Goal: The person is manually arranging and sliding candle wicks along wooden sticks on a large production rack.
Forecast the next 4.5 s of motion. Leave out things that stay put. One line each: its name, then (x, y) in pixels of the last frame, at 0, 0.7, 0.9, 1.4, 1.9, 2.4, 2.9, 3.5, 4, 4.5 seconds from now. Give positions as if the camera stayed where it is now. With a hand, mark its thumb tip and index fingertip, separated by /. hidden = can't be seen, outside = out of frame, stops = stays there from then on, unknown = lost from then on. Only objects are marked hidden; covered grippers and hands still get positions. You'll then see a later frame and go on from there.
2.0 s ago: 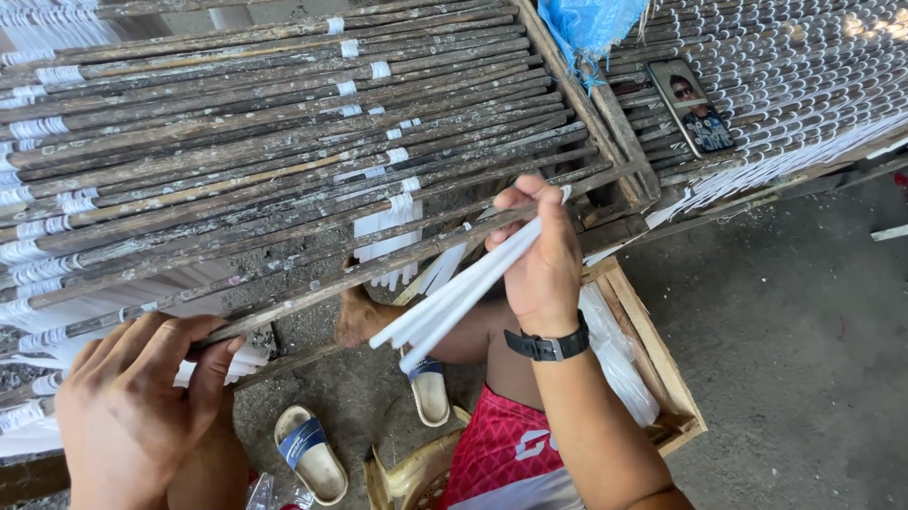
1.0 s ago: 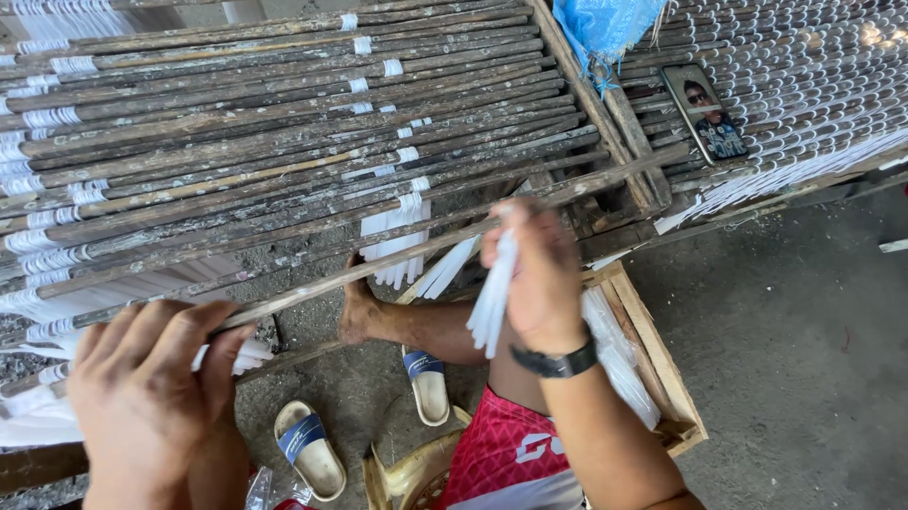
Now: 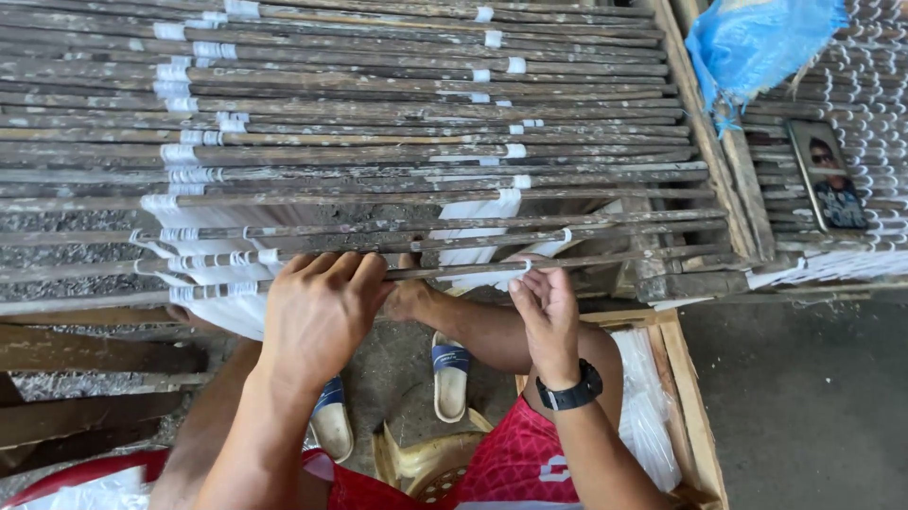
long wooden stick: (348, 279) (352, 278) (342, 288) (314, 296) (307, 293) stops
long wooden stick: (340, 228) (340, 228) (319, 247) (300, 240) (317, 234) (335, 228) (340, 234) (302, 243) (280, 246) (281, 249)
bunch of white candles: (490, 279) (494, 280) (496, 291) (508, 287) (501, 295) stops
left hand: (387, 284)/(370, 284) (188, 215)/(172, 236) (90, 236)/(90, 256) (86, 273)/(84, 257) (203, 222)/(175, 237) (205, 217)/(160, 214) (225, 223)/(182, 218) (158, 253)/(153, 254) (135, 267)/(114, 257) (140, 266)/(118, 256)
right hand: (514, 283)/(529, 268) (561, 291)/(560, 277) (535, 277)/(530, 260) (547, 276)/(542, 258) (553, 252)/(558, 227) (547, 247)/(551, 227) (554, 248)/(556, 228) (429, 364)/(417, 359) (301, 283)/(310, 261) (321, 279)/(331, 265)

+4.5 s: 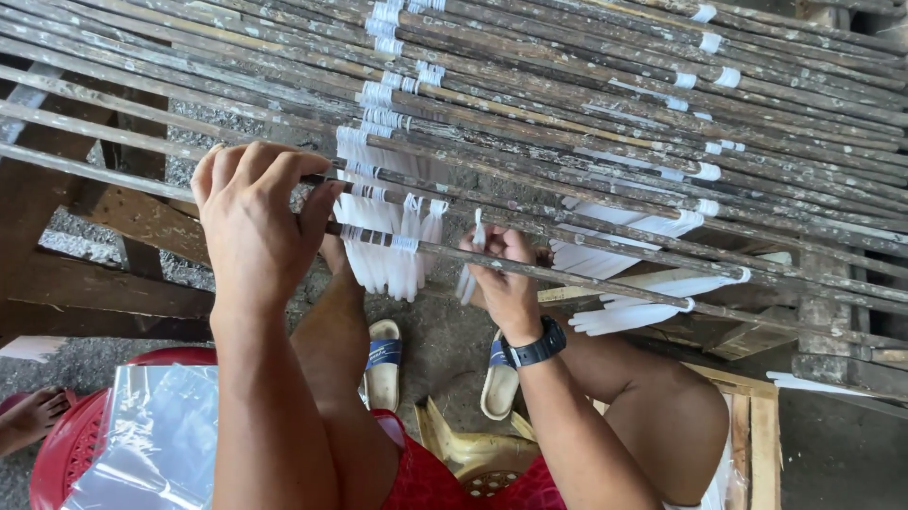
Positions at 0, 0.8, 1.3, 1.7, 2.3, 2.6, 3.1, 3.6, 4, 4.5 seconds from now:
bunch of white candles: (471, 265) (472, 256) (470, 247) (476, 257) (492, 252) (484, 249) (485, 244) (486, 247) (500, 241) (525, 241)
left hand: (339, 185)/(321, 170) (350, 175)/(330, 162) stops
right hand: (465, 243)/(476, 233) (470, 234)/(473, 223) (445, 244)/(442, 232) (474, 240)/(468, 234) (484, 251)/(474, 227) (497, 241)/(493, 256) (479, 253)/(477, 232) (480, 263)/(474, 233) (483, 245)/(477, 237) (473, 310)/(475, 314)

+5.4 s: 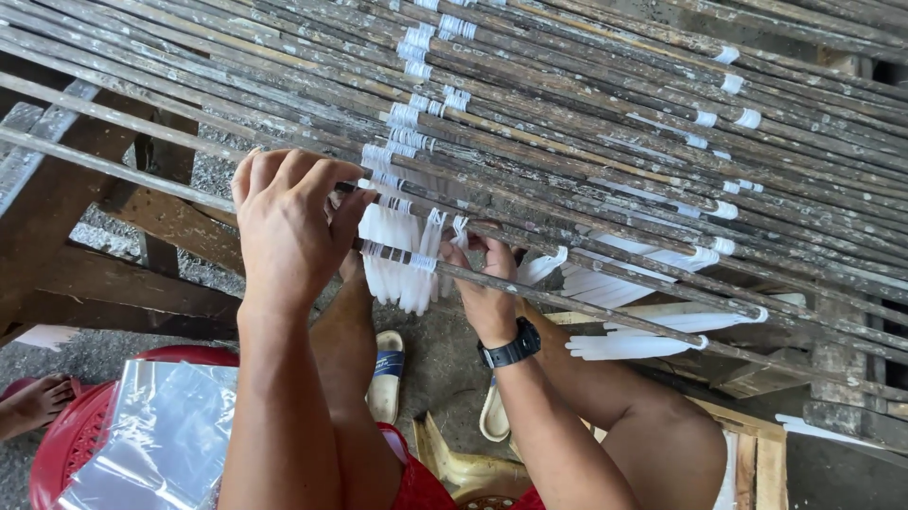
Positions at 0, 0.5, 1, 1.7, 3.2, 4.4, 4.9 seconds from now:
bunch of white candles: (539, 268) (539, 268) (539, 268) (539, 268) (539, 268) (539, 268) (587, 283)
bunch of white candles: (454, 255) (461, 268) (463, 277) (461, 269) (468, 256) (461, 281) (472, 236)
right hand: (444, 252)/(461, 232) (461, 261)/(461, 240) (465, 266)/(457, 244) (466, 260)/(462, 245) (463, 254)/(461, 249) (455, 337)/(449, 332) (472, 237)/(465, 219)

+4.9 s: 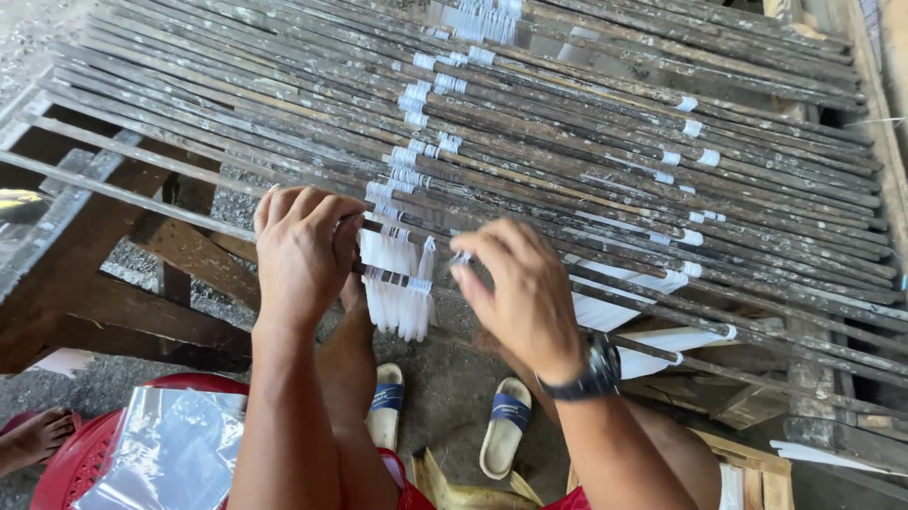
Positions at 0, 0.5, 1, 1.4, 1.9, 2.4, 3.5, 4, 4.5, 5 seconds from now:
long wooden stick: (480, 255) (485, 260) (489, 265) (482, 258) (474, 246) (470, 239) (507, 262) (511, 260) (483, 249) (483, 249)
bunch of white candles: (565, 304) (600, 316) (628, 325) (636, 337) (633, 336) (630, 334) (664, 338) (658, 339) (638, 336) (638, 336)
bunch of white candles: (463, 264) (509, 302) (622, 323) (630, 338) (628, 337) (624, 335) (658, 337) (651, 338) (631, 334) (631, 334)
left hand: (364, 218)/(358, 212) (358, 222)/(353, 216) (360, 217)/(353, 213) (362, 230)/(354, 220) (391, 212)/(376, 222) (422, 227)/(383, 208) (351, 217)/(358, 207) (369, 229)/(368, 215) (345, 226)/(345, 212) (362, 230)/(348, 232)
right hand: (463, 264)/(457, 249) (544, 286)/(550, 274) (683, 329)/(690, 316) (689, 321)/(693, 311) (683, 318)/(688, 307) (680, 315)/(688, 306) (810, 333)/(792, 320) (726, 323)/(716, 314) (566, 408)/(552, 401) (426, 308)/(443, 286)

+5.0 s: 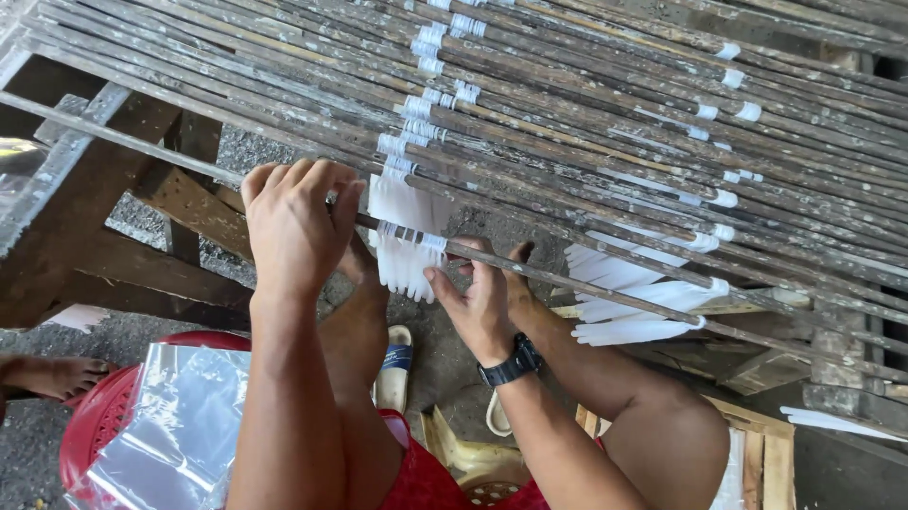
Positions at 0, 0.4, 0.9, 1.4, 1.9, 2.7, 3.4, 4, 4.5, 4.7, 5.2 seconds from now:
bunch of white candles: hidden (479, 274) (475, 291) (466, 289) (475, 272) (497, 299) (490, 292) (493, 281) (495, 291) stops
single white candle: hidden hidden hidden hidden hidden (463, 243) (453, 274) stops
right hand: (429, 269)/(448, 247) (460, 273)/(475, 253) (474, 271)/(482, 260) (470, 298)/(462, 279) (433, 274)/(446, 257) (479, 289)/(484, 226) (492, 297)/(484, 279) (487, 293)/(491, 278) (515, 302)/(507, 292) (513, 307)/(507, 296) (508, 309)/(506, 298)

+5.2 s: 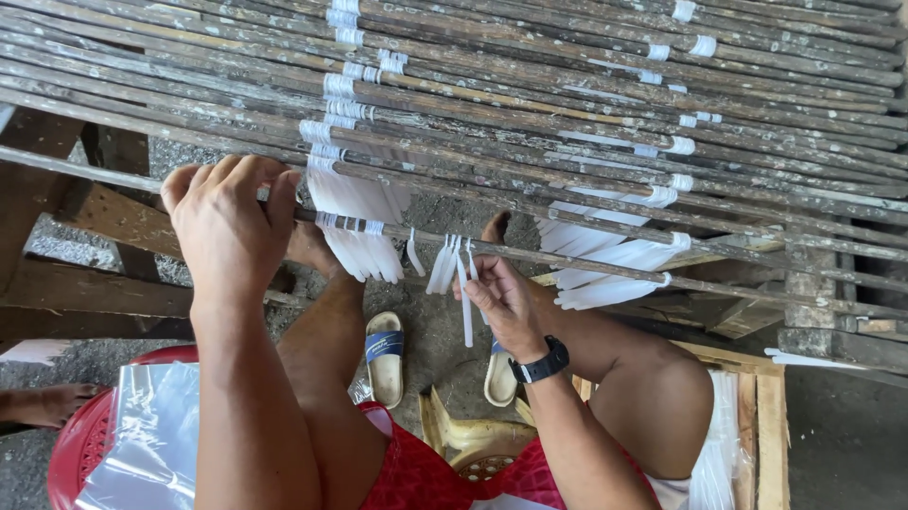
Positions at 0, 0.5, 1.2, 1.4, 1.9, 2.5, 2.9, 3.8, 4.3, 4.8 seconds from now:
bunch of white candles: (453, 272) (453, 263) (439, 265) (437, 274) (436, 279) (443, 277) (451, 269) (451, 275) (468, 261) (468, 261)
right hand: (468, 287)/(466, 276) (467, 275)/(466, 256) (444, 274)/(449, 244) (436, 280)/(442, 252) (436, 277)/(435, 264) (436, 271)/(435, 261) (444, 277)/(440, 267) (474, 262)/(466, 251) (459, 309)/(455, 296) (407, 258)/(419, 223)

